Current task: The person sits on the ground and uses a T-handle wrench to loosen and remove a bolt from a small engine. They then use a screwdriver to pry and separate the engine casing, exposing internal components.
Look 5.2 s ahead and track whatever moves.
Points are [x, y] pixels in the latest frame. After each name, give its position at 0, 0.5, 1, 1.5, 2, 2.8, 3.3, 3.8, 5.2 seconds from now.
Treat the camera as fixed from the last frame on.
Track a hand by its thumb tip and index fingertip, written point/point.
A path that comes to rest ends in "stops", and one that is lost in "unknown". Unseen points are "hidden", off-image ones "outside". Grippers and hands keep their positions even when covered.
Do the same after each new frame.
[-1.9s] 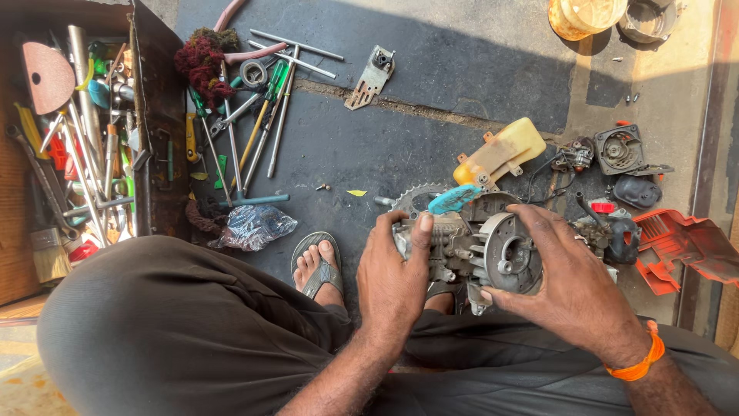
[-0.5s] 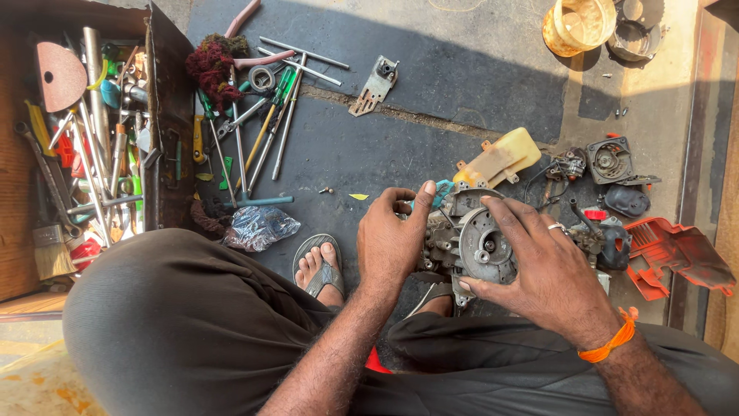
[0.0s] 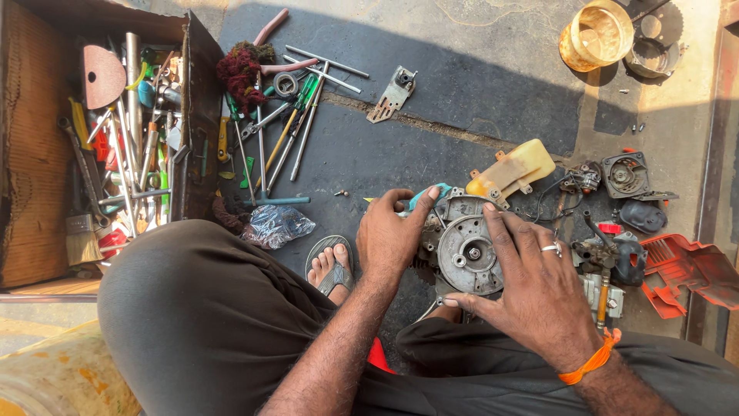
small metal engine with flywheel: [460, 246] [475, 254] [486, 257] [490, 260] [486, 259] [494, 259] [486, 261] [452, 209] [467, 198]
T-handle wrench with teal grip: [262, 168] [262, 168] [262, 168] [262, 168] [262, 168] [285, 144] [302, 86] [329, 105] [567, 161]
left hand: [434, 195]/[407, 198] [442, 214]/[427, 212] [461, 226]/[424, 201] [468, 215]/[435, 215] [312, 196]/[296, 185] [311, 151]/[300, 147] [273, 35]/[273, 36] [328, 10]/outside [464, 100]/[391, 89]
right hand: [453, 303]/[493, 207] [481, 306]/[501, 209] [502, 306]/[527, 220] [499, 306]/[525, 217] [505, 303]/[537, 213] [512, 309]/[554, 221] [503, 313]/[547, 224] [473, 254]/[501, 159] [520, 188]/[503, 154]

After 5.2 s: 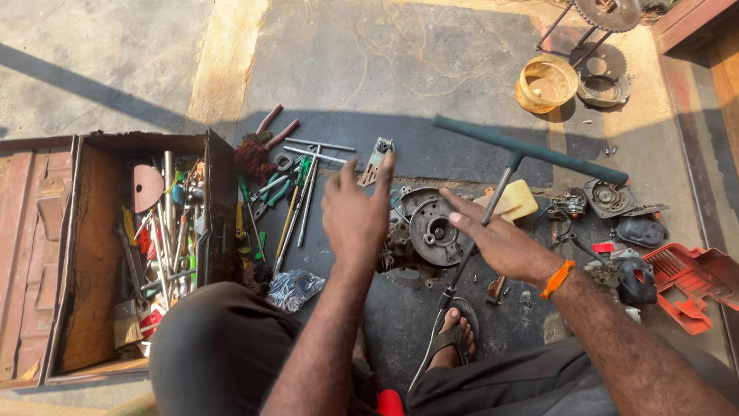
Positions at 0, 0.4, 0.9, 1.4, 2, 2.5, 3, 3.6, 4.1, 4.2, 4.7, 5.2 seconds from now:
T-handle wrench with teal grip: [499, 191] [501, 201] [617, 205] [539, 192] [536, 176] [514, 178] [528, 181] [537, 178] [517, 161] [523, 165] [547, 181] [541, 194]
left hand: [392, 160]/[348, 160] [399, 201]/[374, 208] [403, 201]/[369, 206] [403, 205]/[370, 211] [397, 209]/[375, 226] [406, 178]/[403, 201] [375, 189]/[370, 200] [427, 194]/[421, 203] [435, 186]/[422, 200] [436, 185]/[422, 200] [437, 181]/[425, 197] [430, 180]/[421, 197]
right hand: [457, 218]/[446, 194] [462, 220]/[450, 186] [709, 164]/[693, 171] [677, 132]/[649, 176] [632, 119]/[629, 116] [597, 114]/[588, 88] [608, 114]/[596, 81] [612, 142]/[600, 135] [596, 141]/[602, 148] unknown

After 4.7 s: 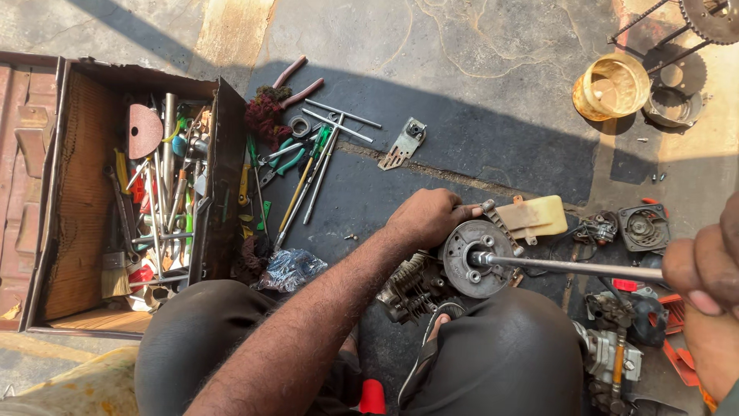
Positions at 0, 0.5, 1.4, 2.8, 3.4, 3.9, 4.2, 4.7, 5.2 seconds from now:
T-handle wrench with teal grip: [635, 273] [616, 278] [677, 212] [646, 232] [603, 264] [596, 240] [650, 225] [652, 283] [688, 336]
left hand: [481, 211]/[460, 219] [474, 210]/[455, 220] [453, 209]/[442, 220] [459, 181]/[449, 197] [451, 187]/[446, 201] [457, 185]/[447, 203] [454, 188]/[448, 208] [459, 187]/[449, 208] [463, 190]/[449, 206]
right hand: [692, 275]/outside [669, 263]/[684, 250] outside [635, 197]/outside [634, 160]/outside [589, 182]/[717, 165] [583, 198]/[655, 154] [711, 211]/outside [691, 284]/[737, 201]

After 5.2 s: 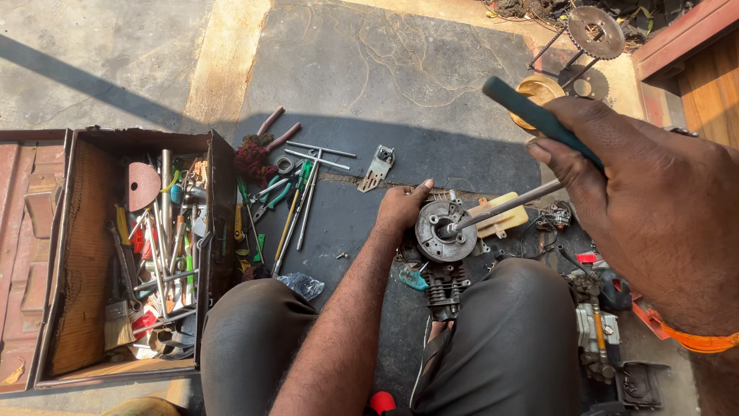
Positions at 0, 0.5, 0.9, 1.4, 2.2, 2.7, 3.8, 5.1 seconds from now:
small metal engine with flywheel: [443, 250] [444, 249] [443, 249] [443, 244] [448, 245] [442, 249] [443, 245] [437, 235]
T-handle wrench with teal grip: [552, 186] [524, 174] [537, 168] [525, 153] [560, 152] [514, 170] [513, 168] [502, 145]
left hand: [430, 183]/[422, 201] [431, 182]/[423, 201] [431, 178]/[421, 197] [439, 178]/[427, 194] [452, 175]/[432, 187] [423, 179]/[413, 181] [424, 175]/[420, 192] [435, 185]/[422, 200]
right hand: [542, 153]/[552, 106] [523, 142]/[564, 110] [507, 182]/[525, 95] [534, 157]/[548, 101] [617, 112]/[734, 116] [612, 114]/[629, 98] [611, 108]/[594, 121] [564, 100]/[598, 80]

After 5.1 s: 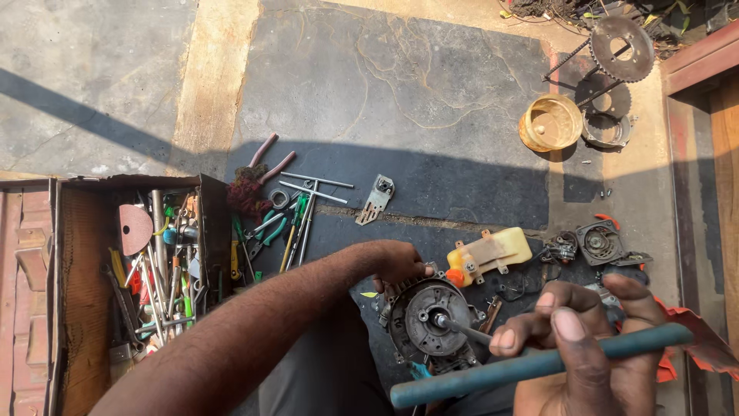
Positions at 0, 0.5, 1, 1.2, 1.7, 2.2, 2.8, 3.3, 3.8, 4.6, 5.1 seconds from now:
small metal engine with flywheel: [432, 326] [436, 265] [436, 265] [436, 265] [436, 265] [443, 327] [404, 317] [400, 315] [399, 310] [398, 314] [397, 307]
T-handle wrench with teal grip: [497, 343] [515, 301] [596, 327] [585, 323] [593, 332] [518, 346] [473, 362] [443, 333] [469, 328] [504, 321] [470, 311]
left hand: [431, 267]/[419, 273] [541, 177]/[524, 206] [688, 350]/[604, 271] [694, 345]/[600, 256] outside/[569, 212] [479, 312]/[437, 242] [395, 270]/[373, 246] [387, 263]/[362, 244] [390, 262]/[366, 247] [392, 262]/[369, 247] [386, 251]/[362, 241]
right hand: [569, 319]/[611, 279] [592, 274]/[625, 241] [607, 293]/[642, 270] [595, 294]/[630, 266] [567, 298]/[578, 255] [550, 298]/[518, 251] [487, 311]/[463, 278] [466, 259]/[447, 248] unknown

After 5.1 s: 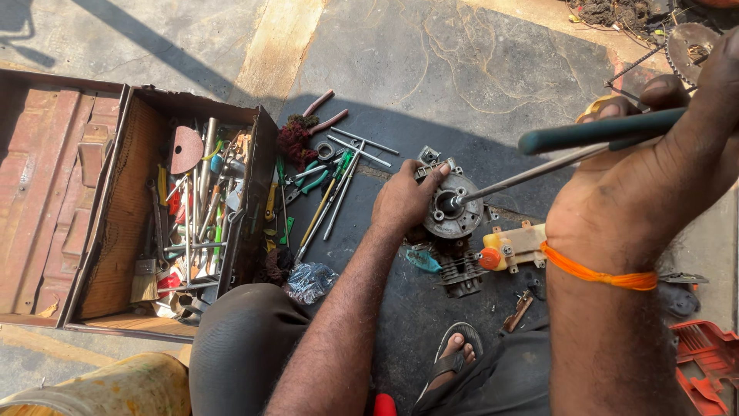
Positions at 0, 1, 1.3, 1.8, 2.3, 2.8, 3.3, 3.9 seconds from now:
small metal engine with flywheel: [450, 224] [457, 208] [460, 206] outside outside outside [446, 182] [451, 195]
T-handle wrench with teal grip: [572, 157] [545, 75] [570, 66] [551, 52] [591, 25] [589, 27] [546, 61] [526, 42]
left hand: [446, 171]/[416, 171] [444, 168]/[411, 169] [449, 164]/[415, 146] outside outside/[592, 16] outside/[565, 30] [425, 243]/[415, 230] [443, 238]/[422, 241]
right hand: [707, 81]/[685, 65] outside outside outside outside outside outside outside

